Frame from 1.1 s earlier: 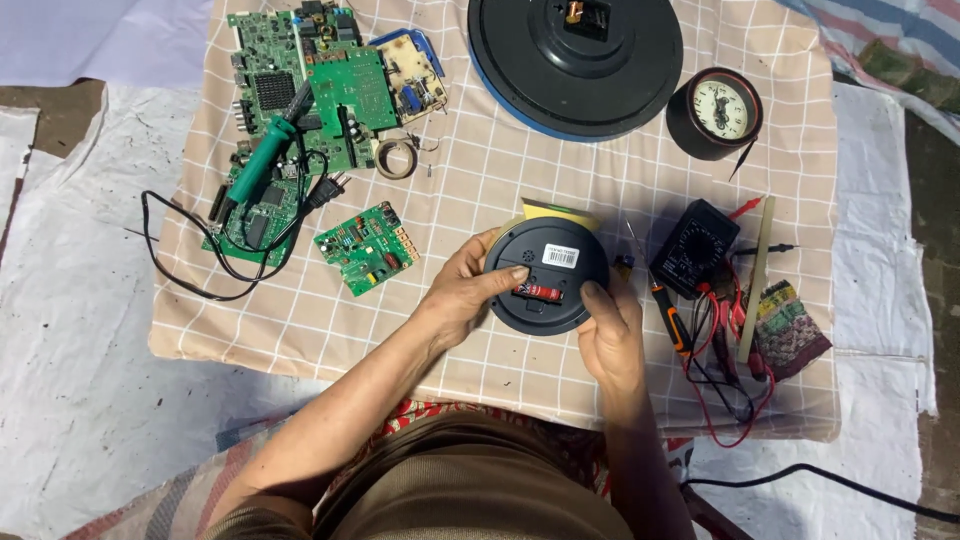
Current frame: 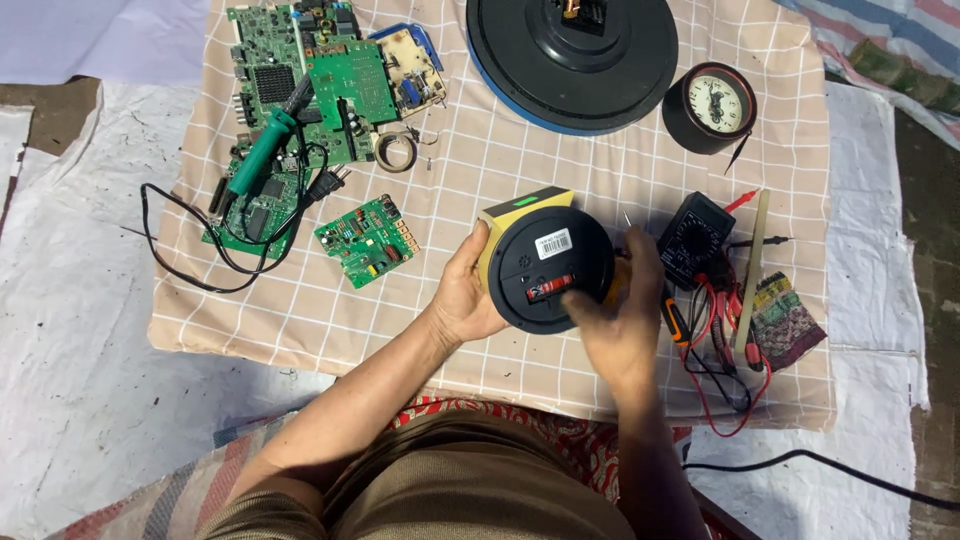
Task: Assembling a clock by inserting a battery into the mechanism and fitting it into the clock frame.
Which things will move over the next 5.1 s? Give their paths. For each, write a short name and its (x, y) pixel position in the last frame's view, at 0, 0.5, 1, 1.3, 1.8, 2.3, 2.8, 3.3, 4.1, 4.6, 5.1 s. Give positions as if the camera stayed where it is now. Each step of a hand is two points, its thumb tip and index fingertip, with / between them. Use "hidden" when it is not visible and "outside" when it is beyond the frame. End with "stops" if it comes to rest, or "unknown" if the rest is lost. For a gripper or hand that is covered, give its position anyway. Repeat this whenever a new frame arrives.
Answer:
yellow alarm clock with black back: (545, 264) (547, 255) (559, 251) (552, 260) (565, 261) (525, 266) (547, 252) (516, 172) outside outside outside
left hand: (483, 221)/(544, 233) (498, 210)/(548, 215) (507, 214)/(555, 221) (509, 220)/(557, 229) (525, 238)/(562, 232) (508, 269)/(499, 254) (535, 315)/(523, 236) (501, 196)/(485, 140) outside outside (526, 199)/(525, 181)
right hand: (564, 290)/(629, 231) (508, 306)/(558, 238) (515, 320)/(588, 231) (504, 326)/(577, 220) (517, 316)/(599, 219) (548, 294)/(592, 219) (561, 249)/(575, 235) (590, 251)/(568, 236) (527, 284)/(525, 276) (527, 288)/(527, 279) (537, 285)/(537, 274)

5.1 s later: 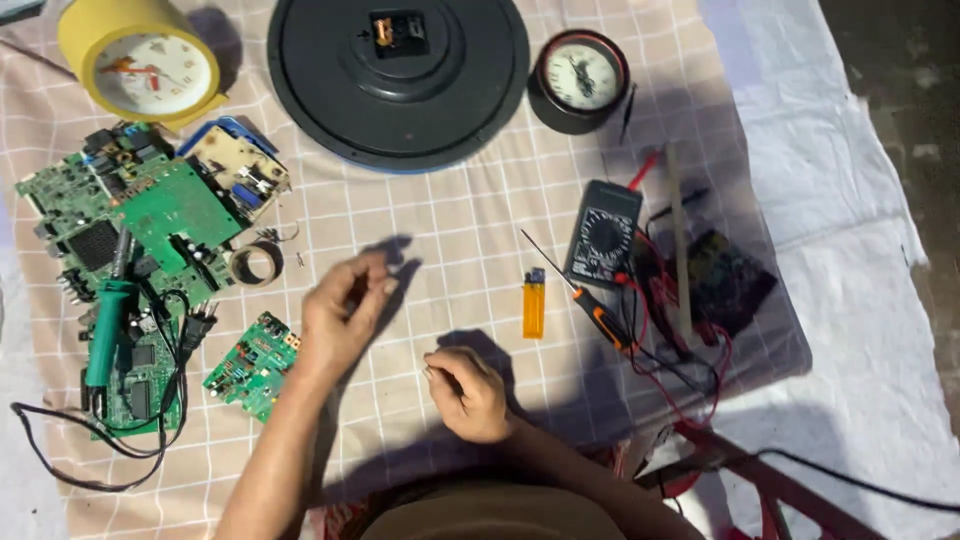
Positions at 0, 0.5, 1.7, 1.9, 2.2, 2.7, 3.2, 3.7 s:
large round black wall clock: (398, 54) (398, 54) (398, 54) (398, 54) (410, 61) (415, 67) (417, 99) (435, 175)
orange and black screwdriver: (591, 306) (575, 292) (640, 337) (645, 329) stops
black multimeter with leads: (605, 234) (606, 227) (633, 229) stops
left hand: (390, 282)/(382, 261) (403, 354)/(400, 340) (358, 315)/(365, 317) (308, 168)/(314, 170) outside outside outside/(297, 26) (331, 71)/(310, 108)
right hand: (434, 369)/(429, 358) (545, 269)/(548, 251) (560, 256)/(557, 254) (535, 184)/(537, 168) (507, 140)/(512, 131) (496, 135)/(502, 127) (509, 172)/(515, 157) (532, 265)/(537, 246)

